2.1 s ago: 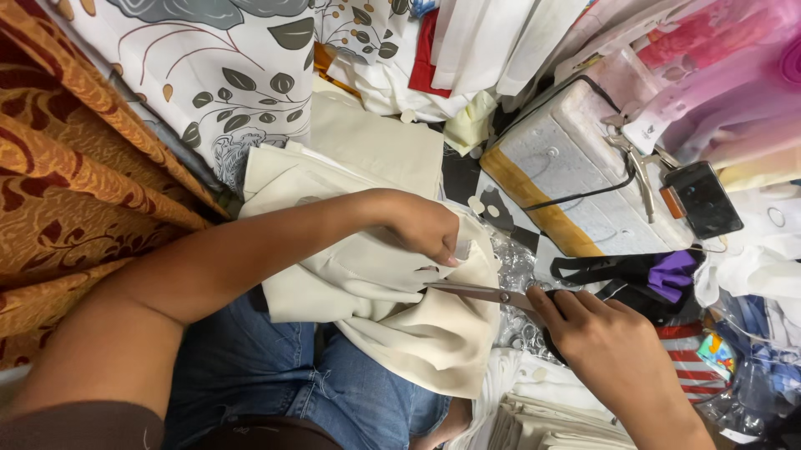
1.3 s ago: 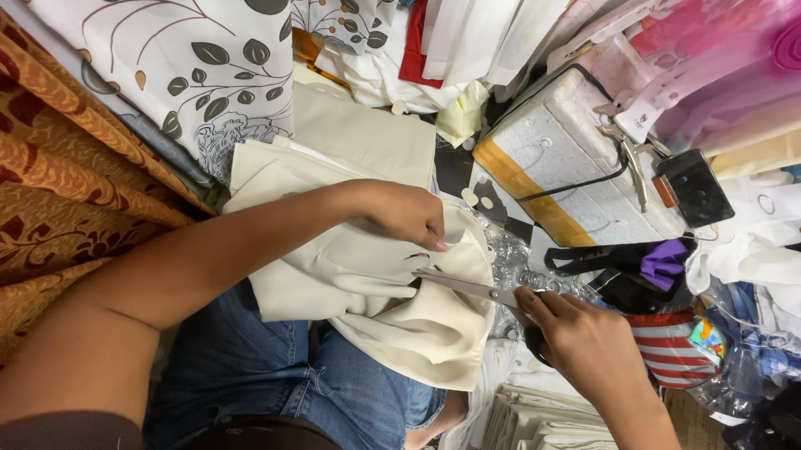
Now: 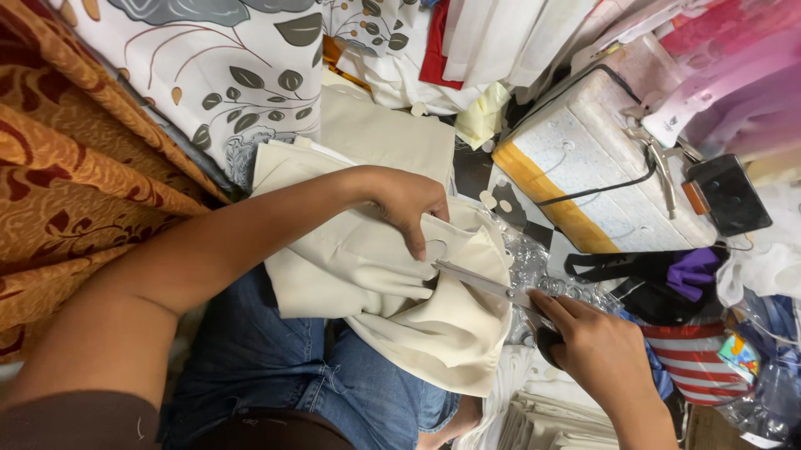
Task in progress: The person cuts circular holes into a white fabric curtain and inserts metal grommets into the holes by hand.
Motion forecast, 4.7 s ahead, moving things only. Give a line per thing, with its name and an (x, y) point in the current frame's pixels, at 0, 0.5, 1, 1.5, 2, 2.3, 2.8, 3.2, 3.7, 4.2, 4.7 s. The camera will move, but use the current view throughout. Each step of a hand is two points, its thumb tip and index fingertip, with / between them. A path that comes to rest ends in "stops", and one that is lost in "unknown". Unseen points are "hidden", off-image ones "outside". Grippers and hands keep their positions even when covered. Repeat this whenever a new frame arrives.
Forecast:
black-handled scissors: (511, 294) (514, 289) (505, 287) (498, 292) (495, 294) (489, 296) (475, 304) (469, 309) (464, 312) (455, 315) (431, 320)
left hand: (416, 259)/(428, 248) (413, 259)/(426, 249) (412, 265)/(425, 253) (412, 261)/(422, 248) (414, 258)/(424, 246) (417, 258)/(429, 245) (445, 236)/(415, 230) (444, 238)/(410, 218) (442, 232)/(414, 226) (443, 233)/(412, 205) (445, 231)/(415, 225)
right hand: (550, 336)/(534, 293) (569, 334)/(540, 288) (567, 323)/(535, 287) (550, 338)/(523, 290) (532, 325)/(517, 295) (518, 324)/(508, 298) (479, 339)/(488, 310) (476, 336)/(481, 315) (467, 345)/(474, 319) (458, 349)/(459, 324) (411, 348)/(432, 328)

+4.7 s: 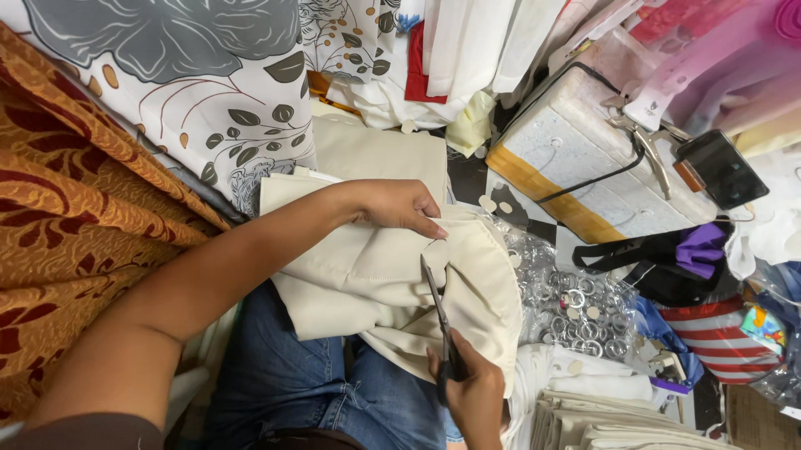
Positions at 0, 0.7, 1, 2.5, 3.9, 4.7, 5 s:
black-handled scissors: (444, 325) (427, 349) (423, 364) (538, 379) (446, 433) (424, 432) (425, 428)
cream fabric curtain panel: (388, 275) (400, 291) (403, 301) (414, 294) (414, 293) (407, 289) (414, 286)
left hand: (446, 237)/(417, 235) (440, 254)/(419, 265) (436, 271)/(403, 275) (435, 277)/(434, 275) (481, 336)/(484, 323) (466, 343)/(477, 324) (472, 341)/(482, 320)
right hand: (428, 355)/(447, 334) (408, 376)/(429, 356) (403, 392)/(418, 370) (512, 366)/(521, 370) outside outside outside

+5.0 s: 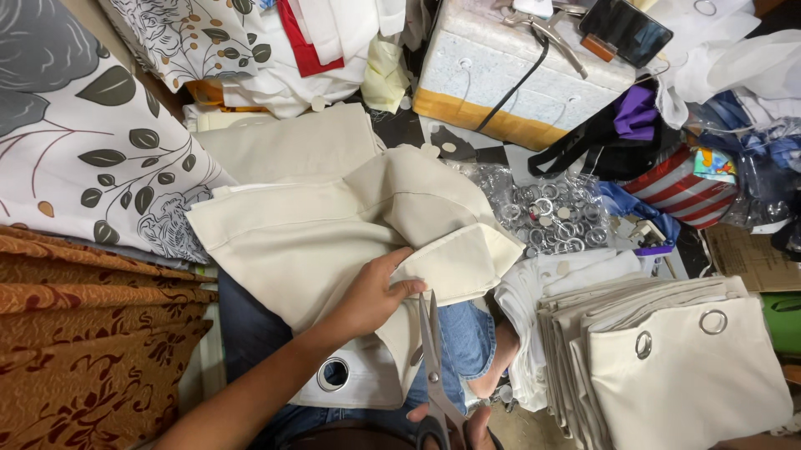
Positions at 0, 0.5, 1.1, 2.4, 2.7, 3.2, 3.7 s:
cream fabric curtain panel: (354, 252) (353, 250) (355, 252) (341, 252) stops
left hand: (426, 281)/(432, 258) (425, 282)/(433, 257) (429, 264)/(436, 263) (420, 263)/(442, 264) (421, 263)/(442, 266) (416, 261)/(437, 263) (412, 260)/(435, 262)
right hand: (493, 410)/(421, 408) (468, 379)/(424, 380) (473, 417)/(401, 418) (415, 407)/(391, 403) (428, 405)/(398, 397) (427, 404)/(408, 402) (434, 410)/(409, 397)

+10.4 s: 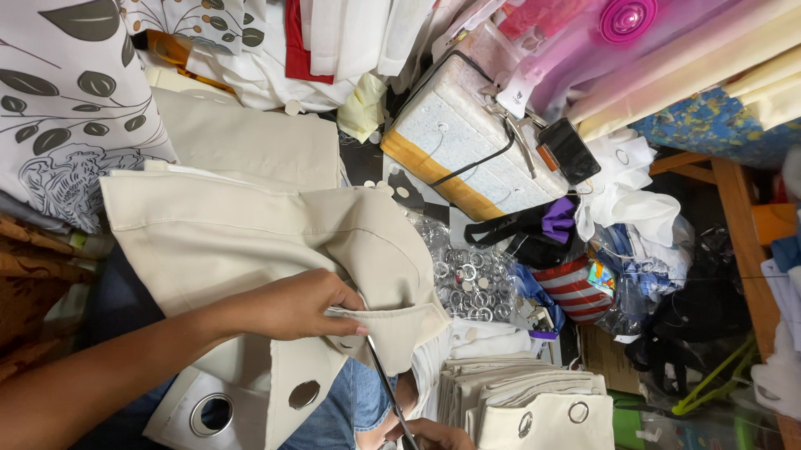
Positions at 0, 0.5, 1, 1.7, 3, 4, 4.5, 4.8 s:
black-handled scissors: hidden (403, 403) (412, 387) (430, 379) (445, 375) (462, 369) (465, 366) (466, 364)
cream fabric curtain panel: (285, 278) (287, 278) (284, 289) (275, 297) (277, 296) (279, 299) stops
left hand: (367, 333)/(352, 340) (370, 334)/(345, 341) (376, 325)/(340, 329) (388, 312)/(336, 307) (393, 323)/(343, 308) (410, 328)/(360, 310) (410, 345)/(379, 359) (410, 316)/(361, 301)

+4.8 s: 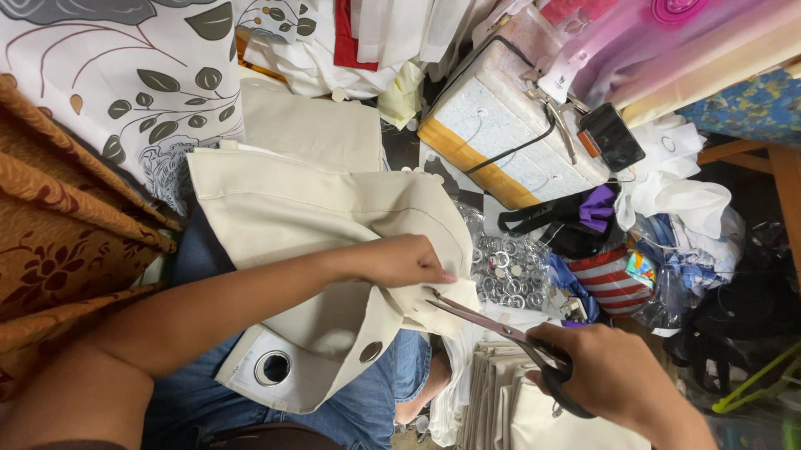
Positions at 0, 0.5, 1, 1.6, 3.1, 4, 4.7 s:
black-handled scissors: (506, 331) (490, 337) (477, 341) (467, 350) (436, 355) (421, 342) (416, 339)
left hand: (454, 281)/(409, 265) (447, 260)/(404, 265) (444, 260)/(396, 249) (438, 253)/(392, 253) (439, 249)/(415, 267) (436, 241)/(407, 263) (433, 242)/(425, 265)
right hand: (534, 374)/(530, 339) (515, 371)/(514, 347) (498, 377)/(499, 351) (475, 391)/(484, 360) (430, 391)/(449, 375) (403, 378)/(427, 362) (392, 372)/(411, 360)

